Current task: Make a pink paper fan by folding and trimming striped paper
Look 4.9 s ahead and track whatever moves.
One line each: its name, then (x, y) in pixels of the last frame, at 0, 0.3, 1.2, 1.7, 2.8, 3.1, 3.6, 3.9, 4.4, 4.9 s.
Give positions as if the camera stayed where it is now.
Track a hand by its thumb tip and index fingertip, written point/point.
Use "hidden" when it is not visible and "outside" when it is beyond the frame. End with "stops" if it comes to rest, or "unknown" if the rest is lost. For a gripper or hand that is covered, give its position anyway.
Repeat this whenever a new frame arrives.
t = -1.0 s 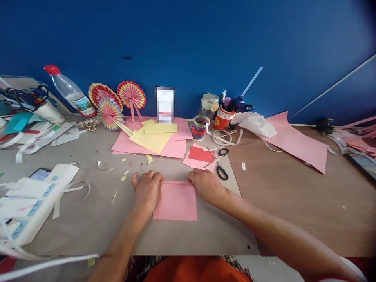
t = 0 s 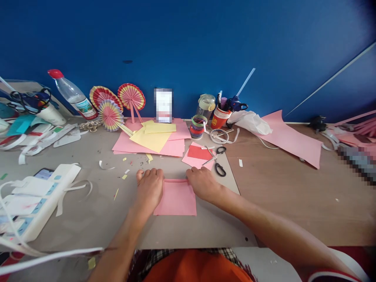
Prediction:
pink pleated paper with red and yellow stripes: (176, 197) (176, 197) (174, 193) (177, 189) (185, 184) (184, 187) (179, 192) (183, 185) (183, 188) (183, 189)
left hand: (156, 179)/(162, 181) (156, 180)/(162, 182) (150, 183)/(156, 186) (159, 185)/(161, 185) (175, 178)/(183, 181) (166, 179)/(177, 181) (153, 181)/(162, 184) (153, 170)/(159, 170) (170, 175)/(175, 173) (164, 173)/(169, 177)
right hand: (199, 182)/(192, 180) (199, 182)/(191, 179) (197, 177)/(192, 184) (198, 177)/(193, 183) (193, 175)/(192, 182) (197, 174)/(196, 180) (200, 177)/(198, 182) (205, 173)/(202, 176) (204, 174)/(201, 177) (203, 174)/(201, 178)

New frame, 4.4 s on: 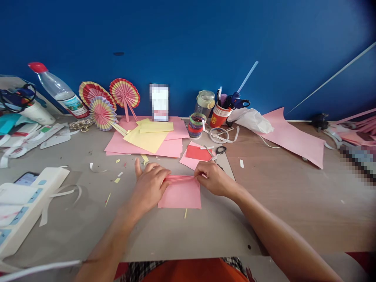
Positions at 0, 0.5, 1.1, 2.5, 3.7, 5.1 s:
pink pleated paper with red and yellow stripes: (180, 192) (181, 193) (179, 194) (169, 173) stops
left hand: (167, 178)/(172, 176) (160, 176)/(165, 180) (159, 175)/(164, 180) (147, 182)/(154, 187) (147, 181)/(156, 185) (151, 181)/(153, 189)
right hand: (203, 177)/(200, 181) (202, 177)/(200, 182) (199, 176)/(197, 181) (190, 184)/(186, 190) (190, 179)/(187, 184) (190, 179)/(190, 185)

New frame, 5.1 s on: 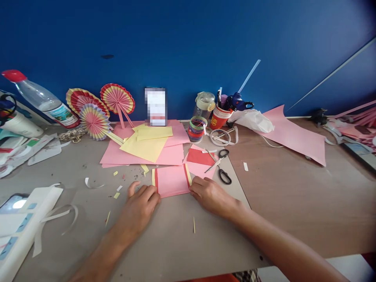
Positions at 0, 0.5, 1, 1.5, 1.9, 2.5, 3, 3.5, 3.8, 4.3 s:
pink pleated paper with red and yellow stripes: (172, 181) (172, 181) (172, 184) (174, 181) (183, 180) (182, 176) (182, 175) (184, 177) stops
left hand: (153, 196)/(156, 203) (153, 194)/(157, 200) (148, 193)/(157, 198) (153, 190)/(159, 191) (180, 189)/(180, 186) (176, 183)/(177, 191) (176, 185)/(179, 193) (181, 186)/(181, 193) (177, 186)/(179, 194) (175, 187)/(176, 195)
right hand: (194, 189)/(195, 195) (195, 187)/(195, 193) (196, 187)/(195, 193) (199, 184)/(196, 190) (201, 183)/(196, 189) (198, 183)/(193, 184) (188, 186)/(188, 187) (194, 184)/(193, 190) (193, 185)/(194, 191) (188, 196)/(187, 184)

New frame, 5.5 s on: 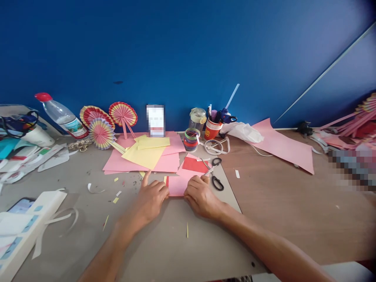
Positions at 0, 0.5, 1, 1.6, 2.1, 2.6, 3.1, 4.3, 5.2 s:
pink pleated paper with red and yellow stripes: (178, 186) (176, 186) (176, 186) (176, 185) (176, 205) (175, 213) (176, 214) stops
left hand: (163, 192)/(164, 200) (166, 197)/(168, 191) (161, 194)/(165, 200) (161, 194)/(162, 200) (157, 201)/(153, 207) (156, 196)/(154, 201) (149, 196)/(154, 203) (146, 203)/(156, 206) (143, 215)/(157, 203)
right hand: (187, 194)/(188, 198) (186, 193)/(188, 199) (184, 200)/(183, 194) (194, 191)/(195, 197) (202, 197)/(203, 205) (193, 193)/(193, 197) (196, 192)/(196, 200) (203, 215)/(196, 212) (204, 214)/(190, 203)

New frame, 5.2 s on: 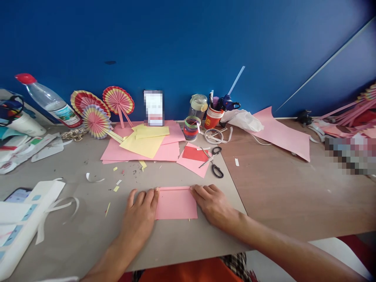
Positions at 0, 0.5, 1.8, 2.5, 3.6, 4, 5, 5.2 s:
pink pleated paper with red and yellow stripes: (176, 203) (176, 204) (179, 204) (181, 202) (179, 200) (180, 194) (179, 186) (178, 172)
left hand: (145, 203)/(158, 192) (144, 204)/(158, 191) (171, 186)/(171, 190) (169, 186)/(173, 191) (171, 182)/(175, 191) (170, 181)/(171, 186) (161, 174)/(164, 178) (159, 165)/(162, 168)
right hand: (204, 200)/(191, 191) (208, 199)/(192, 193) (205, 197)/(198, 201) (205, 187)/(192, 188) (184, 184)/(184, 187) (187, 178)/(187, 184) (198, 172)/(196, 177) (198, 161)/(197, 167)

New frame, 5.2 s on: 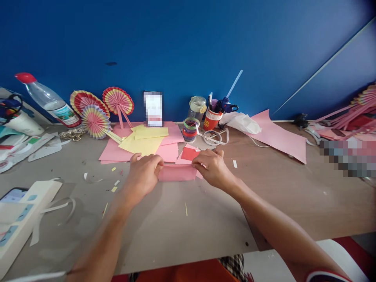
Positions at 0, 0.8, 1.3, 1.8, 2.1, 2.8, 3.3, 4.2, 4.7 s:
pink pleated paper with red and yellow stripes: (177, 172) (174, 182) stops
left hand: (158, 165)/(161, 168) (148, 191)/(157, 196) (151, 192)/(158, 199) (147, 195)/(159, 196) (148, 196)/(159, 196) (148, 196)/(159, 196) (150, 195)/(160, 195) (155, 191)/(157, 198) (154, 191)/(157, 196)
right hand: (197, 162)/(195, 168) (200, 189)/(194, 194) (195, 188)/(192, 195) (194, 188)/(190, 195) (193, 187)/(192, 191) (192, 186)/(191, 191) (193, 189)/(194, 193) stops

